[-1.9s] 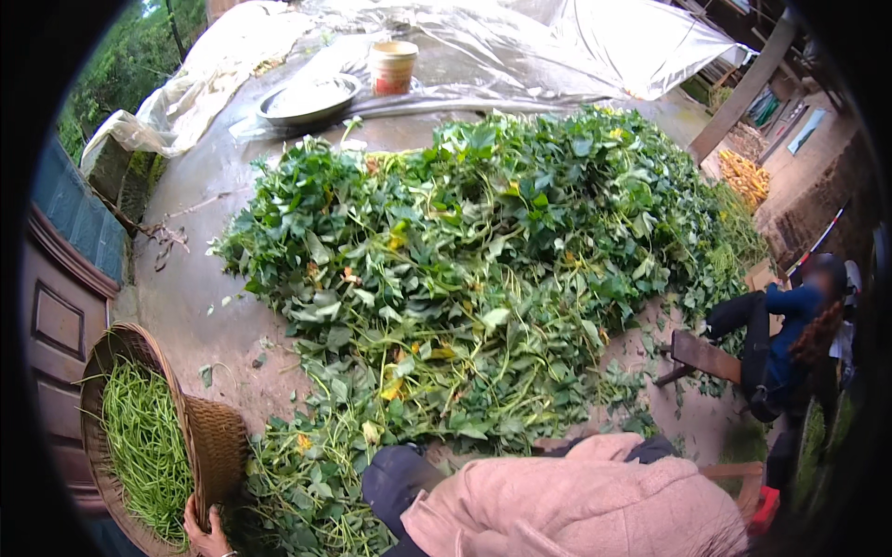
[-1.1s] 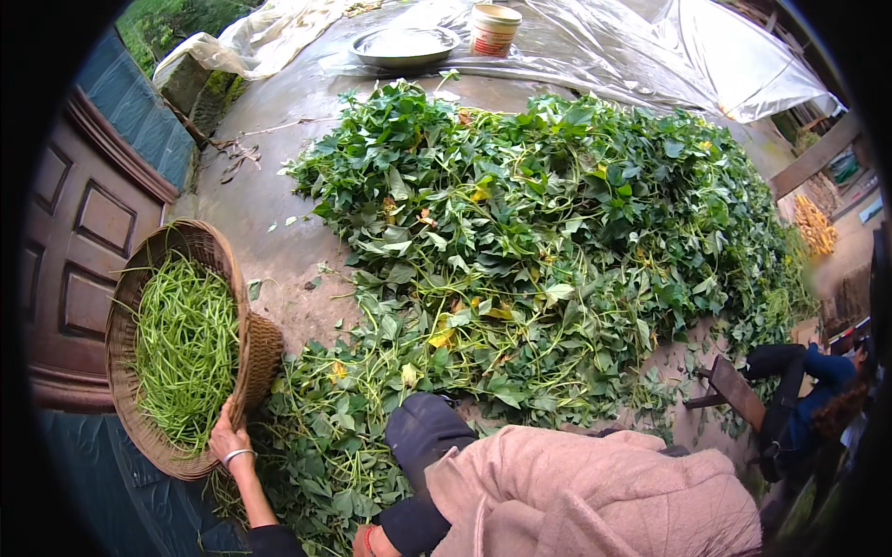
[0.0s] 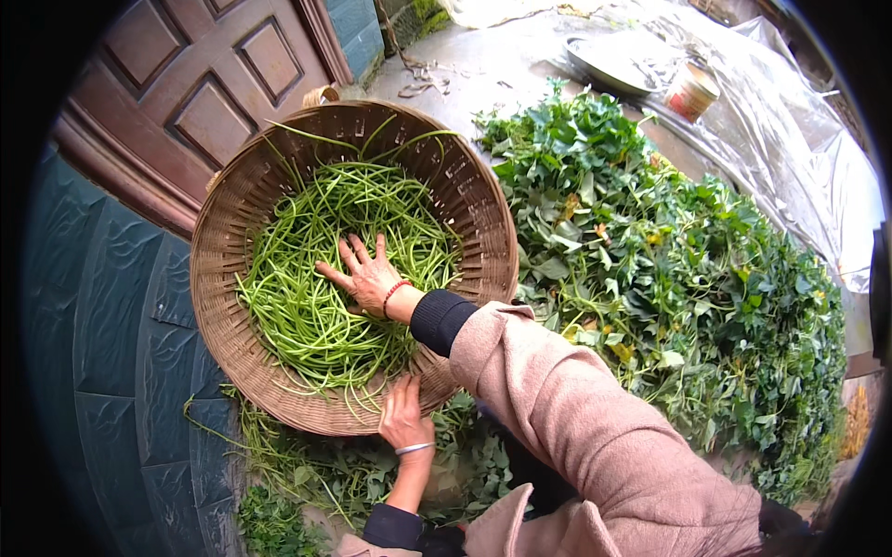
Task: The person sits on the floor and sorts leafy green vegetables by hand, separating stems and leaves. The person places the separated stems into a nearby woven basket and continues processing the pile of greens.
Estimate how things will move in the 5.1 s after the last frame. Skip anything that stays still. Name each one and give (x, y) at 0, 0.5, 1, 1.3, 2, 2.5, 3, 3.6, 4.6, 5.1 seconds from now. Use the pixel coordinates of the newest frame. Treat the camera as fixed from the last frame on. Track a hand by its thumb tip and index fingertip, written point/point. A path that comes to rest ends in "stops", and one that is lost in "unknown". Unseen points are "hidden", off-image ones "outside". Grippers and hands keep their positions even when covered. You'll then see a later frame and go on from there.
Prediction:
woven wicker basket: (354, 267) (350, 272) (350, 272) (354, 263) (337, 237) (342, 205) (417, 228) stops
tangled clump of leafy vines: hidden hidden hidden hidden hidden (634, 265) (618, 259) (647, 329) (660, 307) (719, 342)
left hand: (415, 411)/(414, 377) (408, 423)/(413, 391) (395, 426)/(399, 392) (409, 409)/(401, 387) (355, 365)/(347, 341) (301, 321)/(286, 280) (437, 442)/(420, 394) (427, 429)/(436, 395) (503, 438)/(505, 426) (487, 434)/(488, 424)
right hand: (348, 310)/(316, 260) (375, 208)/(360, 170) (365, 238)/(361, 199) (337, 355)/(305, 337) (347, 303)/(322, 275) (623, 302)/(638, 271) (603, 298)/(618, 269) (647, 429)/(643, 405) (659, 369)/(658, 350) (638, 457)/(635, 448)

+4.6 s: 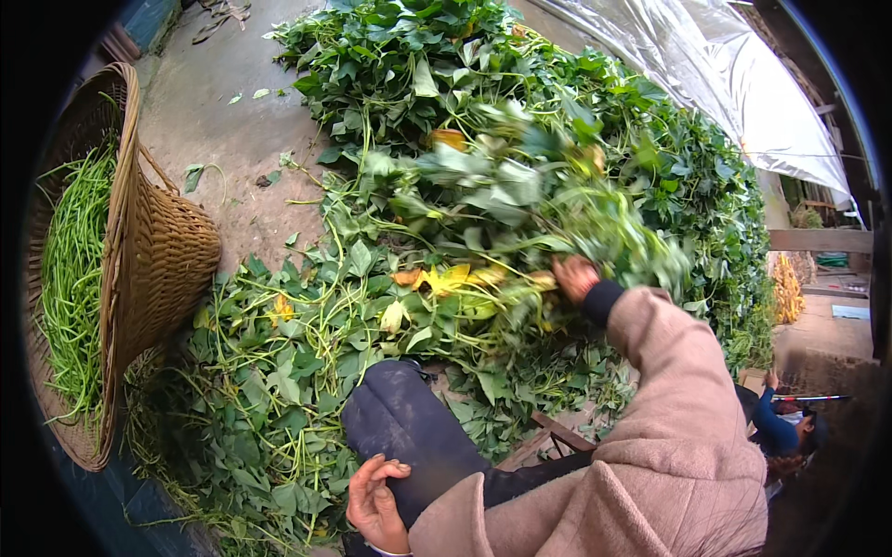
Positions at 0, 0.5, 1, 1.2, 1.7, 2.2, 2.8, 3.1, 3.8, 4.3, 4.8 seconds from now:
tangled clump of leafy vines: (551, 209) (649, 256) (620, 235) stops
long leafy vine with pale stem: hidden hidden hidden (516, 234) (489, 230) (342, 274) (446, 214) (394, 251) (303, 354) (328, 400) (342, 374)
branching leafy vine: hidden hidden hidden hidden hidden hidden hidden hidden hidden (466, 316) (479, 234)
left hand: (377, 482)/(375, 457) (364, 458)/(361, 439) (360, 450)/(358, 432) (362, 449)/(361, 431) (360, 443)/(360, 429) (358, 439)/(358, 426) (330, 424)/(331, 413) (416, 373)/(412, 330) (205, 529)/(194, 505) (193, 523)/(184, 503) (221, 483)/(197, 462)
right hand: (563, 280)/(556, 258) (563, 392)/(557, 379) (573, 370)/(573, 350) (517, 272)/(528, 263) (484, 263)/(492, 256) (360, 328)/(349, 266) (491, 236)/(480, 208) (396, 327)/(390, 272) (369, 234)/(366, 226) (508, 341)/(502, 330) (483, 261)/(487, 244)

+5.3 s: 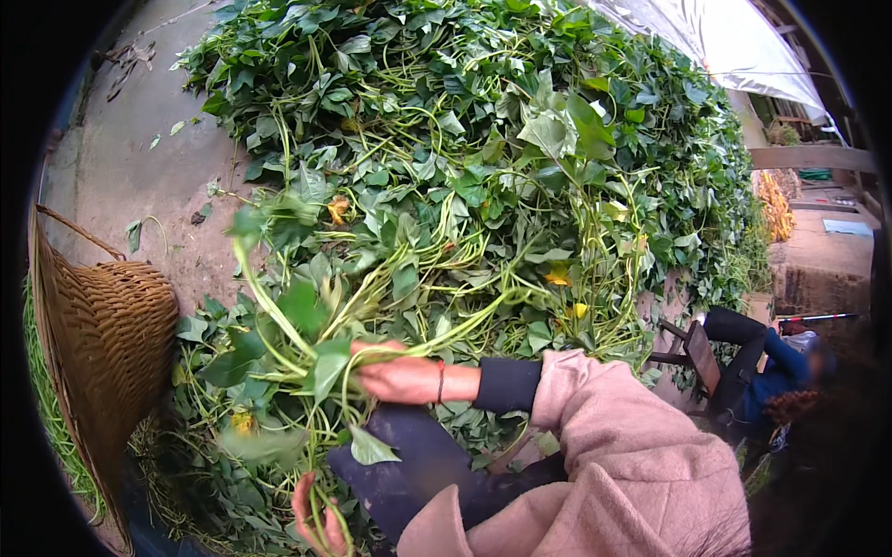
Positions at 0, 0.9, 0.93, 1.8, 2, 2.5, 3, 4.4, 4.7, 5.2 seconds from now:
tangled clump of leafy vines: (585, 195) (585, 195) (585, 195) (585, 195) (585, 195) (537, 212) (311, 258) (343, 197) stops
long leafy vine with pale stem: (300, 432) (293, 441) (294, 432) (239, 384) (247, 282) (348, 310) (313, 359) hidden hidden hidden
branching leafy vine: (355, 327) (329, 310) (341, 301) (361, 287) hidden hidden hidden hidden hidden hidden
vine sprig with broad leaf: hidden hidden hidden hidden hidden hidden hidden (301, 323) (373, 311) (323, 323)
left hand: (329, 499)/(298, 475) (280, 516)/(267, 501) (279, 516)/(266, 500) (188, 533)/(175, 500) (212, 430)/(210, 396) (326, 348)/(337, 342) (329, 382)/(324, 369) (382, 383)/(366, 353) (314, 358)/(308, 343) (232, 410)/(226, 396)
right hand: (370, 374)/(366, 366) (312, 294)/(297, 284) (298, 304)/(285, 289) (571, 359)/(554, 344) (579, 353)/(560, 347) (539, 272)/(555, 226) (312, 277)/(271, 236) (325, 329)/(291, 276) (503, 294)/(498, 282) (494, 295)/(505, 282)

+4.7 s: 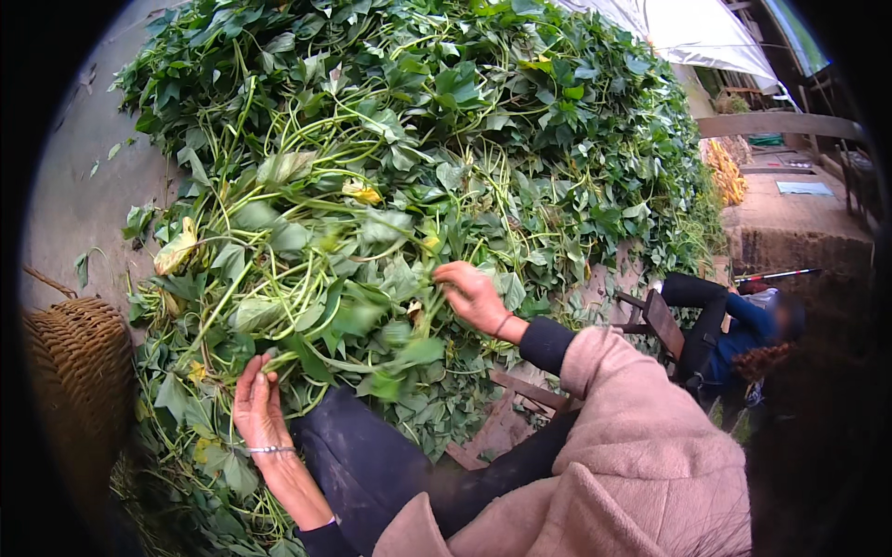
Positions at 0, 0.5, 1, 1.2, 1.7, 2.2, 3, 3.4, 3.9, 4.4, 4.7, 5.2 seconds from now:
vine sprig with broad leaf: (314, 320) (265, 339) (270, 350) (279, 346) (269, 366) (269, 366) (269, 366) hidden hidden hidden hidden hidden
large bunch of long-stemmed vines: hidden (493, 228) (493, 228) (492, 230) (519, 266) (483, 287) (506, 280) (598, 287) (820, 324) (735, 188) (561, 257) (551, 231)
left hand: (261, 377)/(254, 362) (193, 441)/(186, 427) (200, 447)/(191, 432) (209, 447)/(201, 431) (235, 459)/(232, 442) (239, 471)/(236, 453) (263, 508)/(255, 488) (315, 545)/(303, 527) outside outside outside outside
right hand: (445, 286)/(438, 275) (439, 287)/(449, 273) (522, 269)/(524, 247) (502, 263)/(512, 226) (540, 329)/(542, 325) (523, 305)/(518, 306) (567, 308)/(571, 306) (640, 265)/(637, 270) (828, 220)/(825, 208) (704, 211)/(698, 210) (595, 306)/(592, 292) (543, 242)/(537, 238)

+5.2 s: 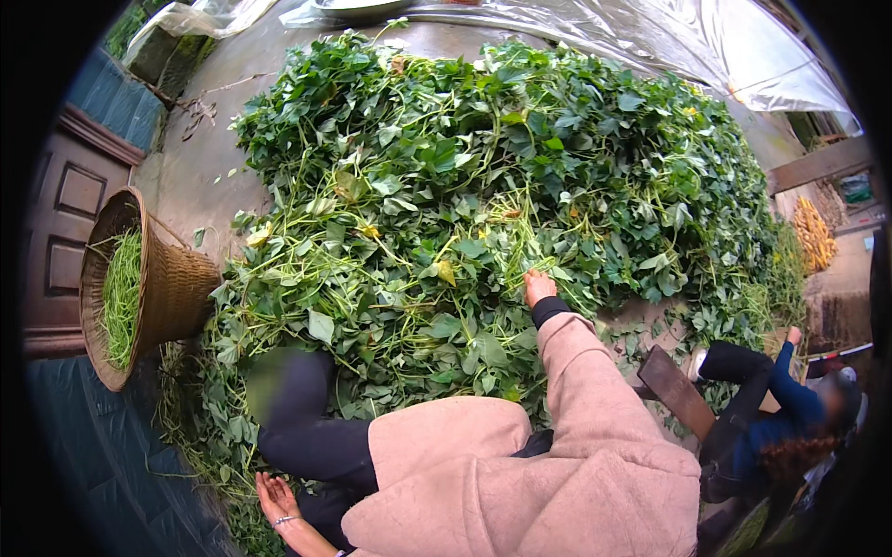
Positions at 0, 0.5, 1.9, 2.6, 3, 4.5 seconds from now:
large bunch of long-stemmed vines: (502, 265) (499, 258) (379, 249) (361, 310) (365, 301) (358, 339)
left hand: (256, 479)/(255, 471) (267, 480)/(266, 470) (357, 347)/(347, 326) (392, 353)/(382, 335) (339, 348)/(341, 342) (349, 348)/(352, 343)
right hand: (530, 283)/(527, 279) (533, 278)/(533, 278) (382, 245)/(372, 252) (390, 336)/(398, 344) (429, 254)/(413, 255) outside

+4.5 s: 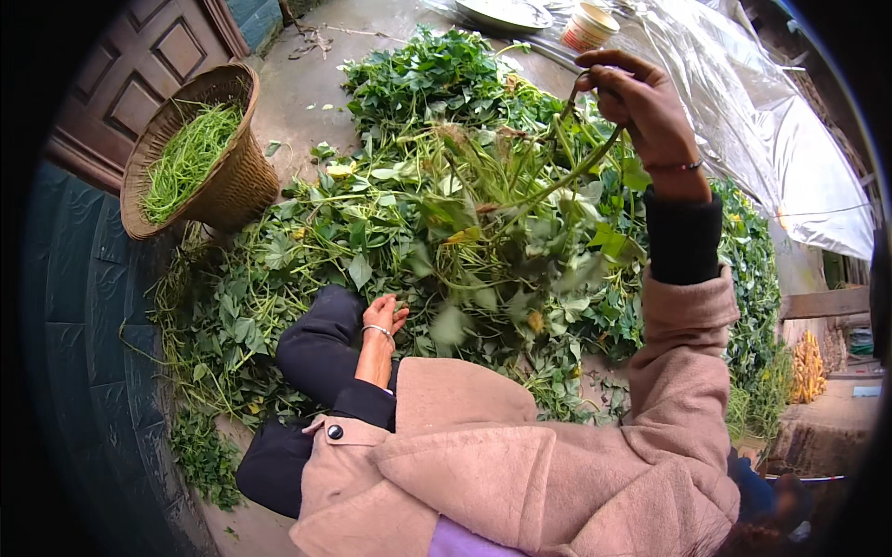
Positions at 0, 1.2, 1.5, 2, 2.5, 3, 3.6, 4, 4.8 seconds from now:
large bunch of long-stemmed vines: (467, 265) (476, 289) (476, 289) (476, 289) (476, 289) (476, 289) (476, 289) (427, 153) (410, 210)
brown-stemmed vine with roots: (537, 174) (558, 117) (540, 146) (575, 135) (493, 180) (676, 174) (471, 174) (468, 177) (375, 220)
left hand: (391, 298)/(394, 295) (395, 292)/(395, 290) (441, 271)/(426, 248) (418, 183)/(417, 180) (470, 179)/(478, 179) (395, 303)/(401, 301) (398, 303)/(402, 300) (399, 313)/(404, 310) (386, 303)/(391, 301)
right hand: (615, 64)/(595, 50) (646, 28)/(610, 6) (615, 51)/(572, 29) (730, 68)/(730, 43) (517, 229)/(545, 172) (716, 197)/(727, 190) (440, 262)/(481, 233) (457, 253)/(489, 230) (404, 319)/(412, 305)

